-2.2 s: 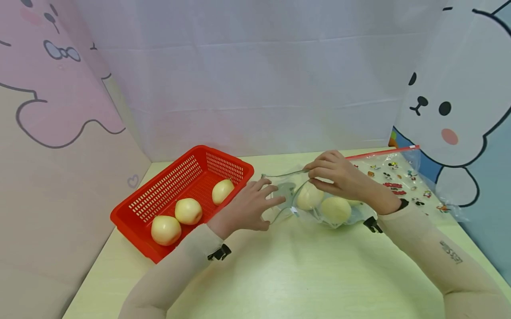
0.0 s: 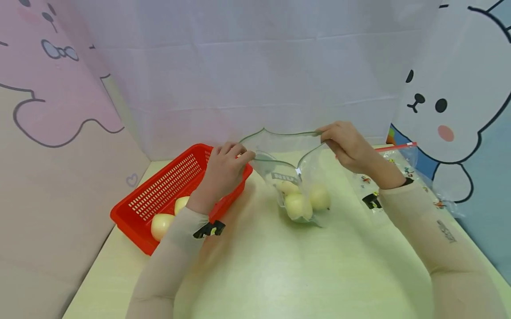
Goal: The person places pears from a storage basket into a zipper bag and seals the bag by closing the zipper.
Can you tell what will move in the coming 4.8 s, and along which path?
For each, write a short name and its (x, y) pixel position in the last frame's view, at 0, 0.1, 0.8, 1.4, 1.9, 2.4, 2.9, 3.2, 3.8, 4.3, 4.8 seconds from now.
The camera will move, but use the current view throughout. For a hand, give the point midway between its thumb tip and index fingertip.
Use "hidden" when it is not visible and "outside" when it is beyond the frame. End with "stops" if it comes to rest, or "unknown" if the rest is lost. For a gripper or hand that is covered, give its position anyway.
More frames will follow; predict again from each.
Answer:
green dinosaur zipper bag: (294, 179) (291, 177) (283, 175) (283, 174) (282, 174) (280, 178) (280, 181) stops
pale yellow pear: (288, 189) (286, 188) (277, 187) (271, 189) (269, 188) stops
left hand: (248, 159) (248, 154) (254, 131) (260, 130) (263, 132) (269, 134) (276, 138) (262, 129) (257, 117) (256, 120) (244, 130)
right hand: (323, 141) (323, 139) (321, 132) (318, 130) (321, 127) (301, 151) (303, 156) (304, 156) (302, 159) (304, 159) (317, 157)

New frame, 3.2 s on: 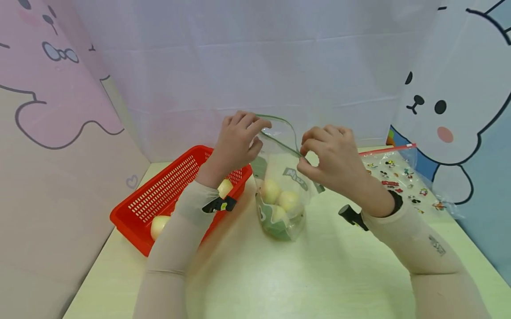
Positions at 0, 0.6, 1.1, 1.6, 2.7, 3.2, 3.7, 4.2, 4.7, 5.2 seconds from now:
left hand: (262, 131) (257, 118) (256, 122) (244, 131) (221, 138) (223, 138) (225, 139) (223, 140) (223, 139) (245, 132)
right hand: (304, 158) (302, 160) (304, 160) (317, 159) (313, 130) (313, 130) (331, 136) (338, 138) (335, 136) (335, 136)

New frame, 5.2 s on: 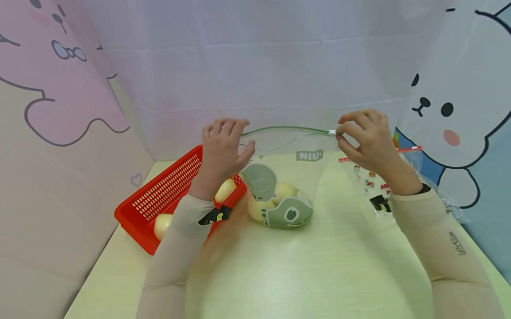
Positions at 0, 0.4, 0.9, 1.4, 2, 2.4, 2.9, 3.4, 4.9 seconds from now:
left hand: (249, 132) (289, 131) (326, 133) (327, 133) (313, 135) (294, 135) (264, 134) (239, 134) (235, 148)
right hand: (338, 136) (338, 136) (337, 137) (337, 137) (339, 136) (339, 136) (343, 136) (344, 136) (333, 150)

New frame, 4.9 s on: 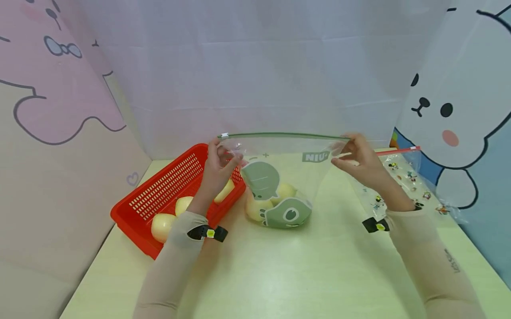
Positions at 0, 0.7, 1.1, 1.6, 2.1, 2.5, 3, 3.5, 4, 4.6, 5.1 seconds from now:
green dinosaur zipper bag: (281, 179) (281, 181) (287, 186) (294, 178) (294, 179) (293, 180) stops
red-zip cartoon print bag: (402, 183) (402, 183) (402, 183) (402, 183) (402, 183) (402, 183) (402, 183) (402, 183) (402, 183) (391, 186) (388, 188)
left hand: (235, 148) (263, 190) (263, 187) (272, 172) (274, 167) (272, 172) (269, 174) (280, 166) (316, 174) (368, 211) (367, 198)
right hand: (334, 151) (304, 189) (303, 189) (311, 172) (308, 170) (308, 172) (306, 176) (322, 165) (362, 172) (400, 187) (392, 196)

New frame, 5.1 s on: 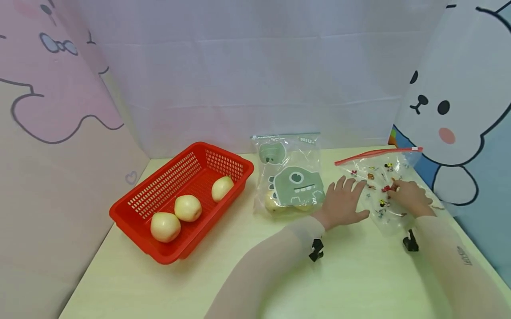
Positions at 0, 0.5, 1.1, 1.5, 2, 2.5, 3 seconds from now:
red-zip cartoon print bag: (388, 187) (382, 164) (369, 148) (344, 156) (341, 160) (346, 165) (349, 179)
left hand: (366, 196) (338, 158) (315, 136) (298, 135) (296, 139) (301, 145) (301, 154)
right hand: (390, 194) (386, 167) (374, 151) (349, 159) (347, 164) (381, 119) (375, 113)

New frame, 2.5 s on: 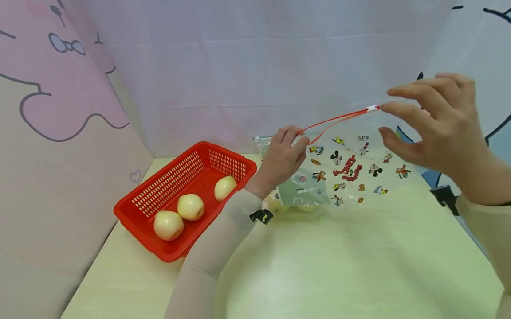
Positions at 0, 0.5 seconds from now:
red-zip cartoon print bag: (350, 164) (353, 178)

